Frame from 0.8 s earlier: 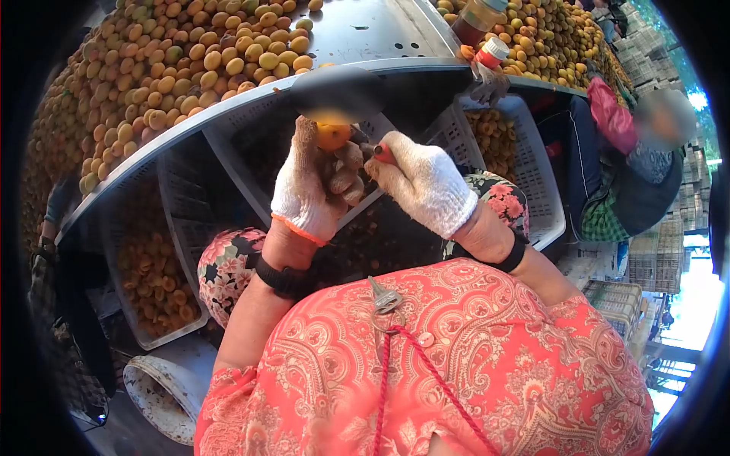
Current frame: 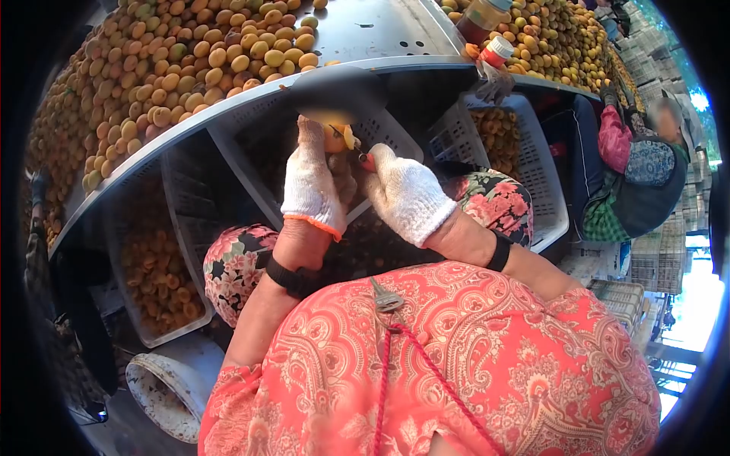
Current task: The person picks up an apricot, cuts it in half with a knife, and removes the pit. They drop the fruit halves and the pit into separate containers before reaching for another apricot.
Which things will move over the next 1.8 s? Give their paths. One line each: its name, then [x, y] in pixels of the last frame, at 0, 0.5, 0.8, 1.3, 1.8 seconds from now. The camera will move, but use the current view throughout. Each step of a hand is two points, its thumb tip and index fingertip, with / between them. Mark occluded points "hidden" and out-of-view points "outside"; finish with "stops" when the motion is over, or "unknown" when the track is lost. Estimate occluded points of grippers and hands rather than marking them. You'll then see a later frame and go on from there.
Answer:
yellow-orange apricot: [335, 136] [337, 134] [365, 135] [369, 139] [362, 125]
small red-handled knife: [363, 157] [393, 141] [381, 132] [380, 102] [378, 90]
left hand: [299, 117]/[332, 137] [319, 121]/[347, 129] [352, 124]/[372, 121] [380, 141]/[364, 121] [377, 123]/[364, 135]
right hand: [367, 174]/[372, 163] [383, 160]/[388, 155] [363, 155]/[371, 117] [369, 105]/[360, 120] [364, 97]/[356, 112]

